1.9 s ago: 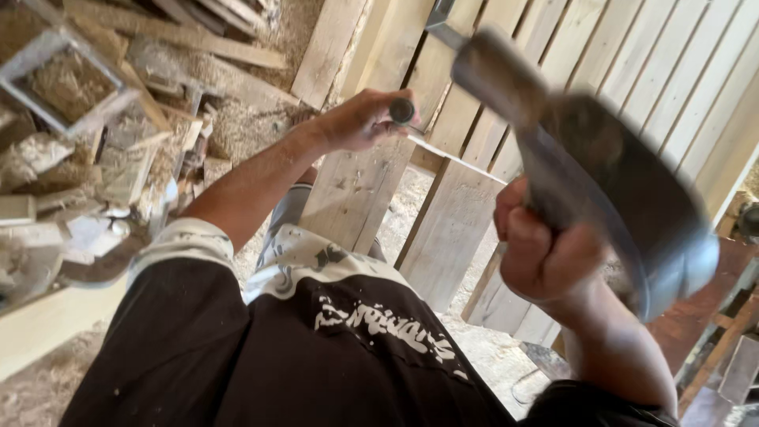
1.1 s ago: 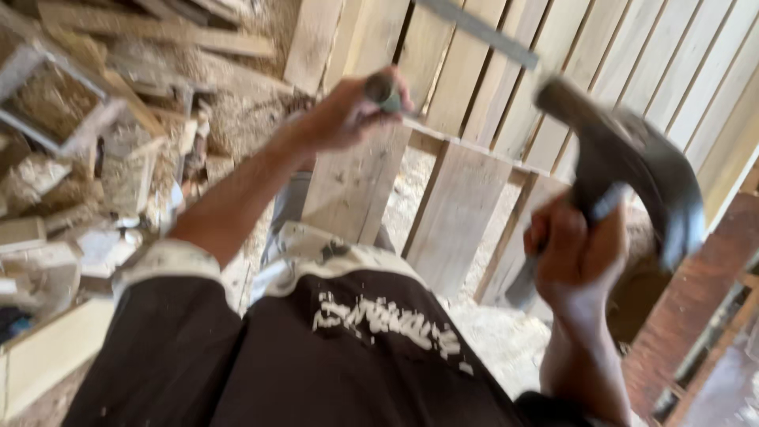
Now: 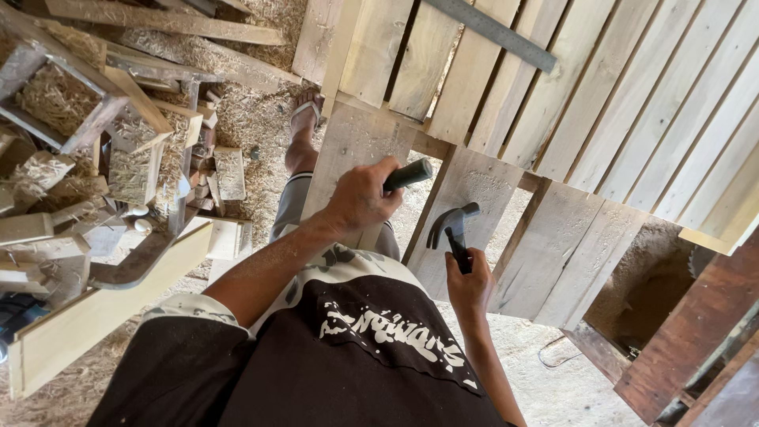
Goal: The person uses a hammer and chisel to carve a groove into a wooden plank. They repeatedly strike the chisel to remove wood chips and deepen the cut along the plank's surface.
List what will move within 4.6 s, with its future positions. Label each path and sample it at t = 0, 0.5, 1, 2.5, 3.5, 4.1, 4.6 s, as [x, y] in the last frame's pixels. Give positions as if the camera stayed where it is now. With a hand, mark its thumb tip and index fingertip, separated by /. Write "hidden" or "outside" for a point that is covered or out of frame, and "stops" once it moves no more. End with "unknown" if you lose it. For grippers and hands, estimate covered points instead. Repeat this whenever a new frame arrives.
black claw hammer: [459, 249] [459, 250] [459, 254] [706, 299] [596, 262] [586, 259] [569, 250]
green-handled chisel: [394, 180] [396, 85] [413, 93] [424, 106] [426, 96] [429, 100] [431, 106]
left hand: [401, 188]/[400, 175] [415, 108]/[417, 83] [427, 116]/[426, 95] [437, 116]/[440, 105] [432, 116]/[433, 104] [433, 118]/[435, 105] [430, 116]/[443, 102]
right hand: [450, 254]/[463, 253] [447, 252]/[456, 254] [447, 255]/[454, 256] [510, 206]/[522, 186] [589, 270]/[564, 263] [570, 272]/[543, 269] [550, 262]/[534, 258]

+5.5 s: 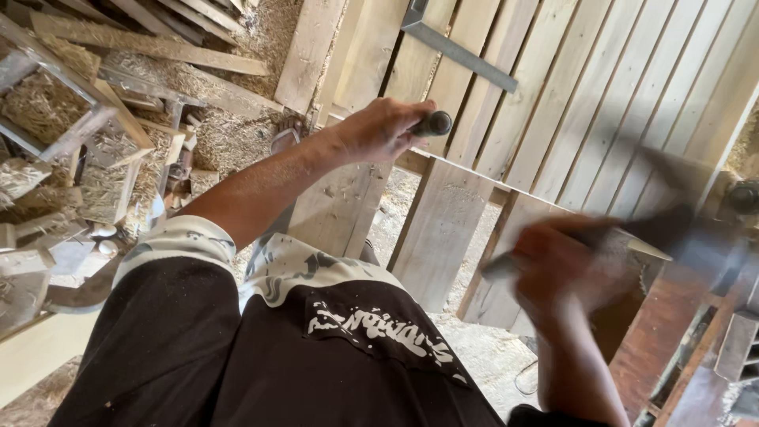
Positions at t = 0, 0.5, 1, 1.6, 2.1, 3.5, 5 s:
black claw hammer: [617, 237] [499, 186] [630, 328] [598, 287] [634, 319] [437, 234] [436, 254]
green-handled chisel: [422, 126] [417, 128] [381, 110] [416, 119] [426, 124] [361, 145] [447, 250]
left hand: [427, 132]/[432, 128] [423, 130]/[433, 124] [392, 128]/[392, 119] [418, 133]/[424, 119] [427, 131]/[434, 120] [347, 130]/[353, 132] [482, 264]/[490, 259]
right hand: [556, 198]/[549, 187] [488, 183]/[490, 203] [661, 331]/[619, 310] [598, 303]/[574, 293] [701, 334]/[653, 290] [443, 237]/[453, 224] [437, 244]/[433, 249]

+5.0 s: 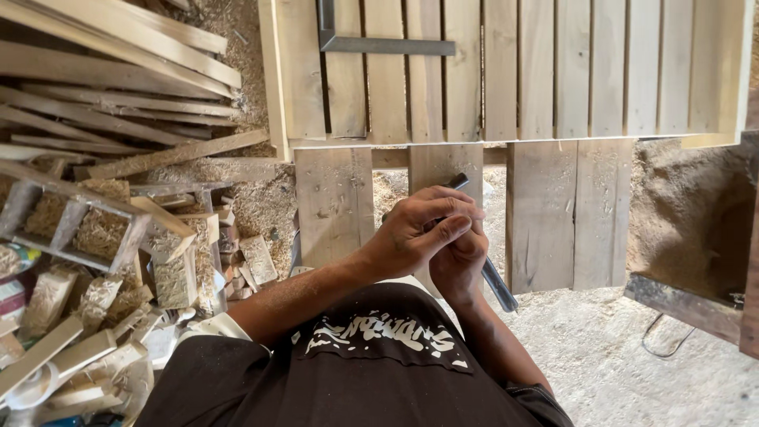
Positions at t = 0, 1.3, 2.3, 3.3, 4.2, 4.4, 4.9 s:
black claw hammer: [477, 243] [477, 243] [477, 243] [477, 243] [482, 247] [494, 245] [576, 196]
green-handled chisel: [436, 223] [421, 228] [262, 187] [353, 133] [361, 142] [371, 155] [381, 142]
left hand: [465, 223]/[477, 215] [361, 150]/[375, 163] [282, 182]/[269, 173] [363, 137]/[365, 134] [363, 143]/[373, 142] [367, 149]/[376, 150] [384, 141]/[394, 139]
right hand: [430, 222]/[429, 228] [454, 195]/[440, 204] [467, 232]/[481, 224] [455, 249]/[455, 255] [459, 254]/[458, 248] [472, 270]/[466, 249] [493, 238]/[486, 231]

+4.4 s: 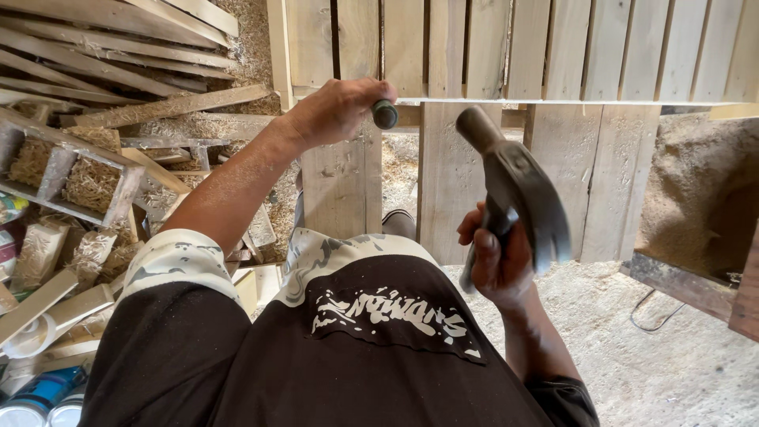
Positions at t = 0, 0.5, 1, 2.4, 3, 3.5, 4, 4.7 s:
black claw hammer: [504, 213] [593, 166] [637, 249] [624, 157] [567, 169] [542, 184] [518, 189] [489, 198]
green-handled chisel: [382, 110] [394, 96] [397, 88] [363, 82] [350, 74] [347, 78] [348, 88] [342, 98]
left hand: [377, 103]/[388, 104] [397, 95]/[408, 93] [397, 93]/[410, 89] [372, 103]/[370, 92] [361, 84]/[363, 76] [356, 89]/[359, 81] [353, 91]/[363, 85] [350, 98]/[361, 95]
right hand: [488, 235]/[482, 213] [519, 199]/[511, 192] [518, 214]/[520, 185] [587, 183]/[560, 181] [532, 199]/[515, 199] [509, 206]/[496, 206] [486, 211]/[481, 211] [461, 215]/[457, 213]

